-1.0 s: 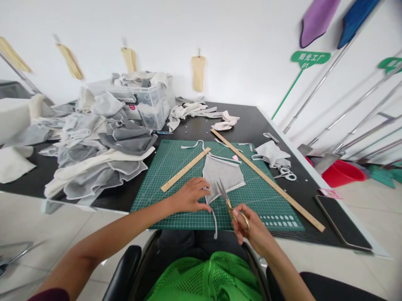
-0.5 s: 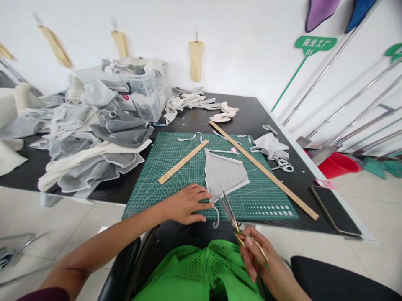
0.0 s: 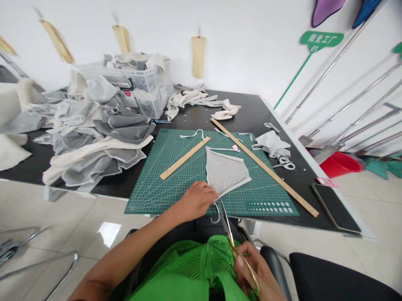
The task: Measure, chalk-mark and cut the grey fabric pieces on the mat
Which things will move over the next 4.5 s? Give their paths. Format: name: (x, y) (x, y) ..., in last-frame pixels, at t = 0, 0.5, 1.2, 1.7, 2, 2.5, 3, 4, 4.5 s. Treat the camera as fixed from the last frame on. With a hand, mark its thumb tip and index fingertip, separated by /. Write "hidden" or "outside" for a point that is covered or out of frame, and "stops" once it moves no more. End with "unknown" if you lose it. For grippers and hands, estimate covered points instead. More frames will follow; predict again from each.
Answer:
gold-handled scissors: (231, 240) (229, 238) (225, 234) (223, 233) (223, 235) (224, 237) (223, 235) stops
left hand: (216, 202)/(219, 200) (217, 208)/(222, 201) (218, 213)/(222, 201) (214, 208)/(218, 200) (215, 208)/(218, 205) (217, 196)/(223, 201) (215, 208)/(224, 204) stops
right hand: (237, 254)/(238, 261) (236, 255)/(236, 262) (224, 248)/(223, 237) (224, 250)/(221, 244) (223, 254)/(222, 246) (222, 256)/(221, 249) (225, 252)/(224, 251) (223, 245)/(223, 244) (223, 248)/(224, 247)

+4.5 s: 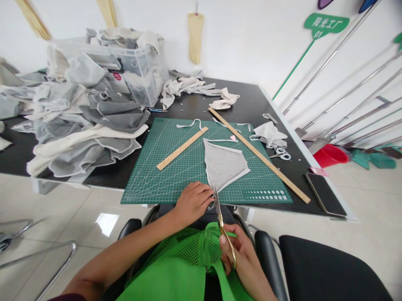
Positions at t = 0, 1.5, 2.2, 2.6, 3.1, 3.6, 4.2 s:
gold-handled scissors: (220, 220) (219, 214) (219, 216) (219, 216) (221, 216) (219, 211) (217, 212)
right hand: (221, 233)/(222, 232) (220, 225)/(221, 227) (221, 227)/(220, 229) (221, 227)/(221, 230) (224, 226)/(224, 230) (222, 221)/(222, 227) (219, 224)/(219, 226)

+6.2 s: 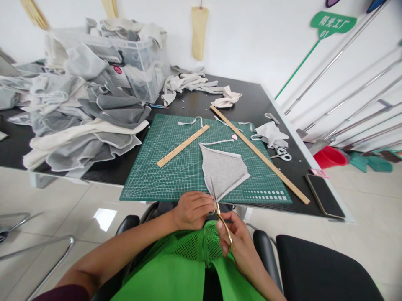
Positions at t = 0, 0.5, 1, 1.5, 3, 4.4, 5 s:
gold-handled scissors: (217, 209) (217, 209) (217, 209) (216, 203) (218, 214) (205, 201) (205, 203)
grey fabric piece with white edging: (222, 170) (222, 170) (222, 171) (221, 171) (222, 179) (217, 175) (217, 175)
left hand: (208, 211)/(217, 209) (208, 211)/(216, 210) (207, 212)/(217, 210) (206, 213)/(216, 212) (206, 199)/(212, 190) (201, 199)/(201, 183) (200, 199)/(200, 183)
right hand: (219, 221)/(219, 221) (218, 222)/(219, 221) (218, 224)/(218, 223) (218, 214)/(219, 214) (221, 228)/(222, 226) (206, 211)/(208, 213) (206, 214)/(209, 215)

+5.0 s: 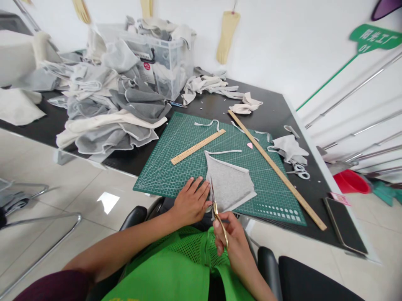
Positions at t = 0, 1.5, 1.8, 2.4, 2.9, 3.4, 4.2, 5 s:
gold-handled scissors: (215, 208) (214, 205) (215, 205) (214, 207) (213, 207) (214, 202) (214, 201) (214, 198)
right hand: (216, 220)/(217, 221) (215, 217)/(215, 219) (216, 217)/(216, 220) (214, 218)/(213, 219) (213, 220)/(213, 220) (215, 210)/(214, 212) (213, 210)/(214, 212) (214, 206)/(215, 210)

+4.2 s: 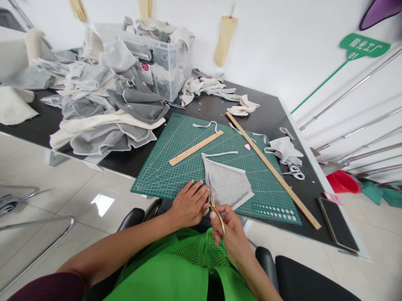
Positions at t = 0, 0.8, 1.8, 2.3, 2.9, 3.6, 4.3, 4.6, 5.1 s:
gold-handled scissors: (212, 202) (212, 199) (213, 200) (217, 204) (213, 209) (211, 208) (207, 201) (204, 199) (202, 198)
grey fabric piece with white edging: (227, 183) (227, 184) (227, 183) (230, 187) (226, 188) (223, 187) (220, 185) stops
left hand: (208, 205)/(211, 192) (208, 206)/(211, 194) (207, 206)/(212, 195) (204, 175)/(205, 165) (196, 177)/(203, 176) (195, 193)/(201, 181) (195, 191)/(198, 178) stops
right hand: (212, 212)/(213, 213) (213, 207)/(214, 212) (212, 209)/(214, 211) (220, 217)/(221, 217) (215, 220)/(216, 222) (213, 217)/(213, 219) (208, 209)/(210, 211) (206, 208)/(208, 210) (203, 206)/(205, 208)

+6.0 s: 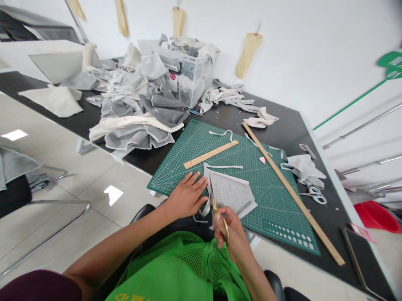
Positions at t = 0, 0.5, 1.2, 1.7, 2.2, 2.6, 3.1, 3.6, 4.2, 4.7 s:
gold-handled scissors: (215, 206) (214, 206) (214, 208) (215, 203) (214, 200) stops
right hand: (216, 213)/(217, 217) (214, 214)/(216, 217) (213, 219)/(215, 218) (217, 211)/(216, 215) (216, 206)/(215, 211) (216, 207)/(215, 211) (216, 208)/(214, 211) (216, 202)/(216, 207) (215, 204)/(215, 208) (215, 205)/(215, 208)

